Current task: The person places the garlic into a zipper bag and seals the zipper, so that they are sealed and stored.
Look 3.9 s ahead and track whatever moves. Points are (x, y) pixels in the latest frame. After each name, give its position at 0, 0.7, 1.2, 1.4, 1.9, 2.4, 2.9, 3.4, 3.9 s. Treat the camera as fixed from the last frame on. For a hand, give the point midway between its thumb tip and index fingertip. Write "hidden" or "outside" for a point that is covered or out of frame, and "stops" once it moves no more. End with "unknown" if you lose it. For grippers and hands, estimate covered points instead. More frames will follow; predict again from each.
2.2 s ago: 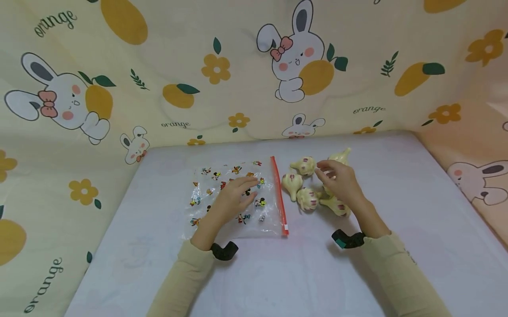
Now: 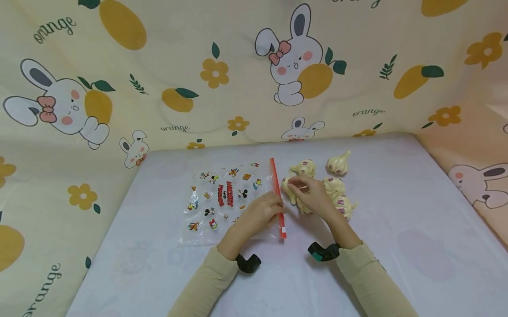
left hand: (288, 211) (283, 204) (283, 204) (283, 205) (288, 200) (282, 198) (278, 193) (268, 187) (261, 179)
right hand: (293, 184) (290, 191) (287, 194) (287, 195) (286, 195) (286, 196) (288, 194) (289, 193) (292, 192)

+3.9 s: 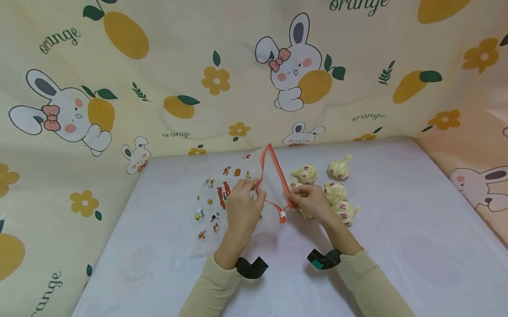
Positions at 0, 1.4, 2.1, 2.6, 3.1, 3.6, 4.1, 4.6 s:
purple-streaked garlic bulb: (344, 211) (344, 211) (344, 211) (344, 211) (342, 212) (342, 212) (342, 207) (338, 200)
left hand: (263, 184) (261, 181) (261, 179) (258, 177) stops
right hand: (293, 196) (315, 180) (340, 194) (350, 202) (349, 208) (347, 210) (348, 205) (346, 197)

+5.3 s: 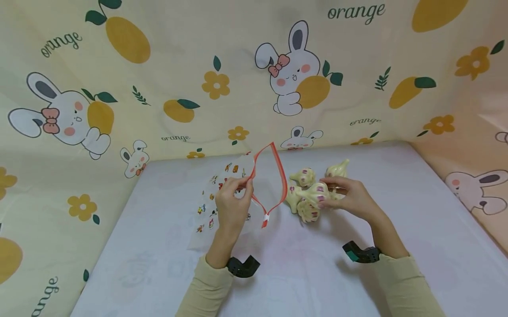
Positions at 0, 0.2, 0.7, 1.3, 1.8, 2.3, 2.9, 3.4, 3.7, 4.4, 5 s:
purple-streaked garlic bulb: (318, 194) (314, 190) (309, 185) (303, 183) (294, 179) (285, 182) (282, 186) (269, 187) hidden hidden hidden
right hand: (324, 192) (321, 189) (317, 185) (311, 182) (302, 179) (293, 182) (289, 185) (289, 184) (292, 184) (307, 192) (310, 194)

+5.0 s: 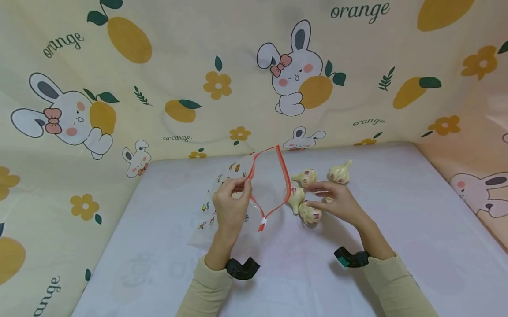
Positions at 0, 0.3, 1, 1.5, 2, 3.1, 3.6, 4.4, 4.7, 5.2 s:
purple-streaked garlic bulb: (310, 213) (310, 213) (310, 213) (310, 212) (310, 212) (310, 211) (310, 209) (310, 199) (310, 196) (307, 188)
right hand: (312, 196) (313, 200) (314, 204) (314, 208) (313, 209) (313, 211) (313, 209) (314, 197) (314, 193) (312, 187)

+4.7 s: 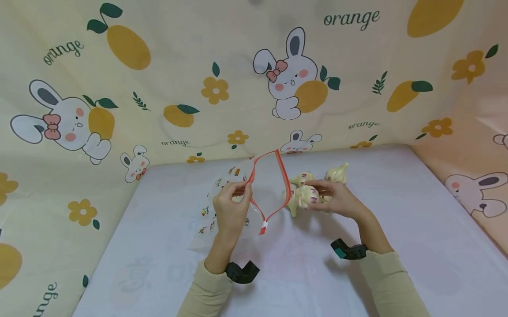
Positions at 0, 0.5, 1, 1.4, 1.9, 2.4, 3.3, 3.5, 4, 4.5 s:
purple-streaked garlic bulb: (306, 197) (304, 190) (305, 185) (301, 186) (294, 187) (288, 190) (282, 194) (279, 199) hidden hidden
right hand: (311, 195) (309, 189) (310, 185) (306, 185) (300, 186) (295, 189) (290, 192) (290, 193) (299, 187) (304, 186)

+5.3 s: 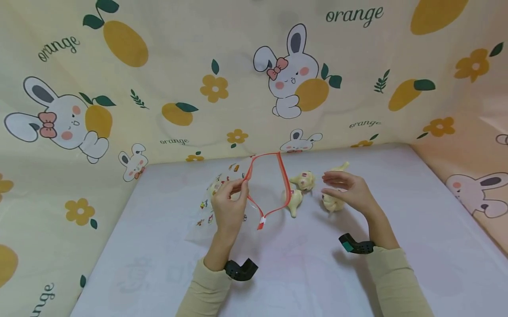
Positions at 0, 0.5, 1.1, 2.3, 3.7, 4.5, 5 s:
purple-streaked garlic bulb: (332, 202) (332, 202) (332, 202) (329, 206) (327, 202) (321, 195) (318, 190)
right hand: (327, 183) (333, 186) (335, 189) (334, 193) (333, 191) (325, 185) (321, 180)

